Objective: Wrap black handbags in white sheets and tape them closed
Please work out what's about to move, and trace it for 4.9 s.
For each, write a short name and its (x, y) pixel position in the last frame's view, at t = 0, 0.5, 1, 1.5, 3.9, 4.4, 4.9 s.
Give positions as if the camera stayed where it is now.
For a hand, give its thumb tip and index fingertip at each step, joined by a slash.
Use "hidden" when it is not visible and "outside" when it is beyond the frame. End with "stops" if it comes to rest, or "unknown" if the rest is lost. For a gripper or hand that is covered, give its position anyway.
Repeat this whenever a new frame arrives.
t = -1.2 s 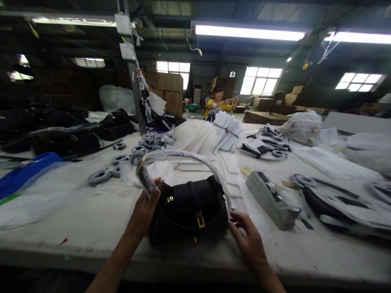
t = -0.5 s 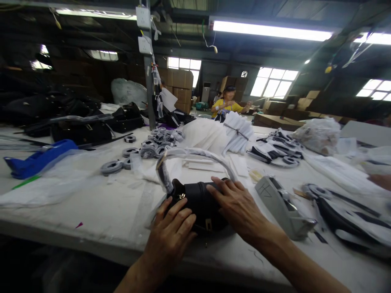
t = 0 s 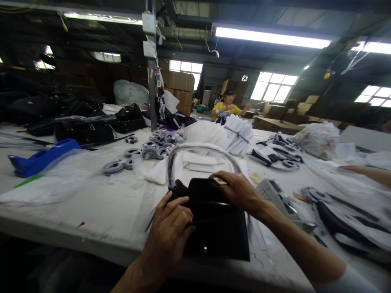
black handbag with gold clasp: (211, 221) (205, 246) (207, 237) (206, 232) hidden hidden (211, 221)
left hand: (189, 221)/(194, 226) (191, 216)/(190, 217) (198, 198)/(194, 200) (201, 205)/(202, 201) unknown
right hand: (218, 184)/(210, 180) (215, 189)/(212, 187) (207, 195)/(213, 203) (208, 201)/(210, 202) unknown

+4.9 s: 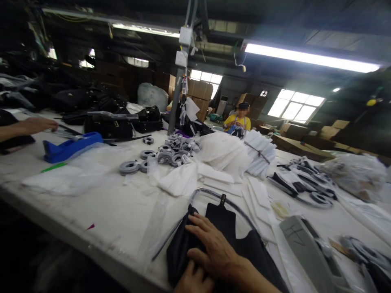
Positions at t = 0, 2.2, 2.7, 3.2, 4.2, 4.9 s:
black handbag with gold clasp: (223, 252) (217, 217) (217, 217) (217, 228) (208, 264) (211, 262)
white wrapping sheet: hidden (219, 150) (222, 149) (220, 151) (229, 228) (228, 246)
left hand: (218, 287)/(223, 276) (212, 163)/(209, 153) (213, 147)/(215, 145) (201, 144)/(209, 142) (203, 230)/(204, 215) (212, 290)/(218, 278)

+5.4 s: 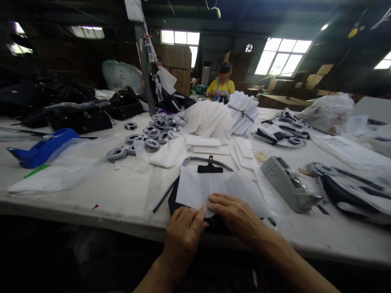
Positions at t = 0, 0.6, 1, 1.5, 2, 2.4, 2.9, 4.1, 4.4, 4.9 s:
white wrapping sheet: (214, 192) (215, 189) (216, 190) (215, 190) (213, 190) (214, 193) (213, 192) (217, 193) (216, 195) (213, 202)
left hand: (204, 219)/(208, 206) (221, 227)/(228, 211) (211, 223)/(212, 200) (213, 228)/(217, 213) (213, 237)/(216, 210) (212, 239)/(217, 213) (210, 224)/(221, 213) (223, 219)/(221, 213) (224, 221)/(224, 216) (208, 202)/(212, 200)
right hand: (218, 210)/(206, 207) (214, 211)/(203, 208) (215, 218)/(209, 202) (222, 249)/(213, 201) (220, 248)/(210, 203) (220, 250)/(212, 208) (205, 190)/(198, 186) (215, 191)/(209, 188) (209, 190)/(203, 188) (206, 198)/(197, 187)

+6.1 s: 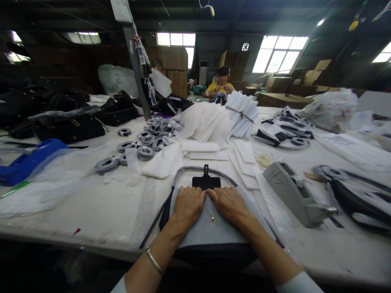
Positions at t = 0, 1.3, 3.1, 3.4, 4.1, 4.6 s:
black handbag with gold clasp: (211, 226) (210, 231) (212, 234) (210, 232) (204, 200) (202, 201)
white wrapping sheet: (213, 221) (208, 230) (210, 227) (205, 229) (204, 195) (199, 200)
left hand: (205, 193)/(201, 198) (184, 189)/(190, 185) outside/(221, 241) outside/(223, 246) (206, 219)/(211, 206) (210, 222)/(215, 207)
right hand: (210, 193)/(212, 197) (213, 221)/(202, 211) (211, 232)/(210, 236) (214, 238)/(217, 242) (224, 227)/(219, 210) (227, 216)/(210, 207)

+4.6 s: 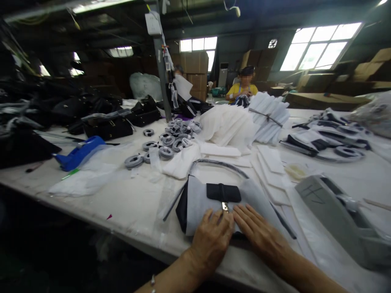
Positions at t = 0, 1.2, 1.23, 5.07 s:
white wrapping sheet: (217, 206) (212, 202) (212, 202) (249, 202)
left hand: (229, 231)/(234, 217) (193, 212)/(205, 210) (192, 212)/(204, 211) unknown
right hand: (247, 228)/(229, 216) (234, 233)/(223, 204) (234, 234)/(222, 203) (256, 138)/(258, 138)

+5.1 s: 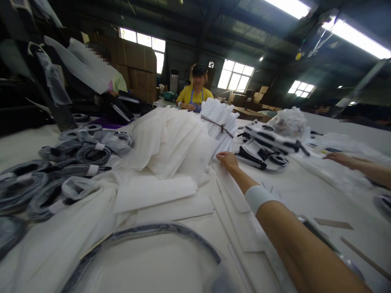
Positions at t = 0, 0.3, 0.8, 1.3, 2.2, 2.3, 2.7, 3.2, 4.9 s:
white wrapping sheet: (223, 283) (223, 283) outside outside outside outside outside outside hidden
white foam strip: (219, 173) (227, 190) hidden hidden hidden hidden hidden hidden hidden
right hand: (216, 156)/(217, 156) (213, 169)/(216, 169) unknown

